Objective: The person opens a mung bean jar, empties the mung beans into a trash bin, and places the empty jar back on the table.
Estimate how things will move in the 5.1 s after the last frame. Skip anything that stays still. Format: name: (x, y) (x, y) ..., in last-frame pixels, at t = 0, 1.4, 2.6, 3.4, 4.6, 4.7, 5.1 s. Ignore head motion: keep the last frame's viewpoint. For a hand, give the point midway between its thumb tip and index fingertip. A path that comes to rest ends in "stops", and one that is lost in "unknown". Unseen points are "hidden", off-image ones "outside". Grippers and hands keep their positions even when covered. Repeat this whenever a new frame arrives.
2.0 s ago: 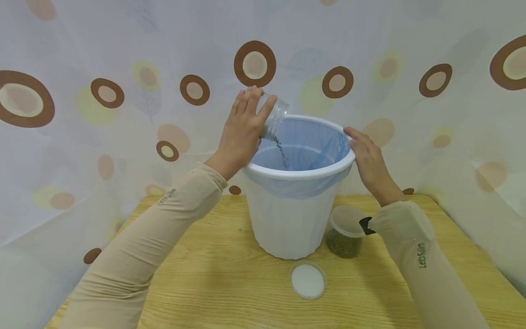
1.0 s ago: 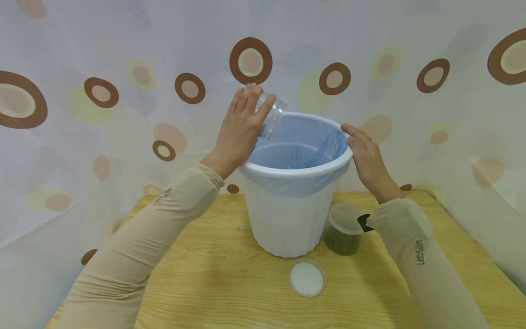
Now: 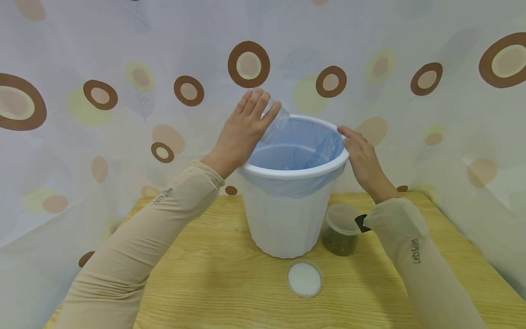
clear plastic mung bean jar: (267, 118) (267, 119) (266, 120) (265, 124) (257, 109) (255, 107) (248, 105)
left hand: (271, 116) (272, 113) (274, 113) (273, 118) (262, 112) (260, 111) (253, 109)

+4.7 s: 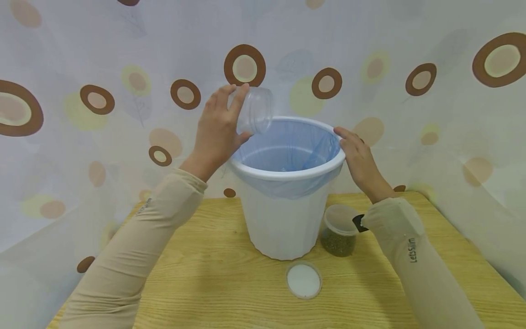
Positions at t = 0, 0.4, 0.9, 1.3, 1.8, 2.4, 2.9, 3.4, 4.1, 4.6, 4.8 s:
clear plastic mung bean jar: (251, 110) (244, 108) (236, 105) (223, 107) (205, 119) (190, 132) (182, 152) (189, 171) (205, 200) (220, 227) (226, 239)
left hand: (256, 113) (249, 112) (241, 111) (231, 112) (217, 118) (201, 134) (192, 153) (200, 173) (214, 201) (228, 224) (232, 238)

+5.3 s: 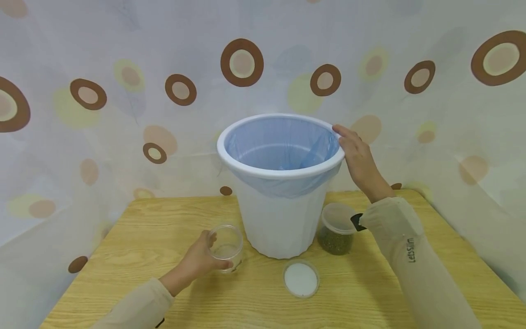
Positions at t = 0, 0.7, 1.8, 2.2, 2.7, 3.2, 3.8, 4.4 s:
left hand: (232, 246) (234, 250) (239, 251) (236, 248) (231, 244) (249, 243) (312, 256) (343, 242)

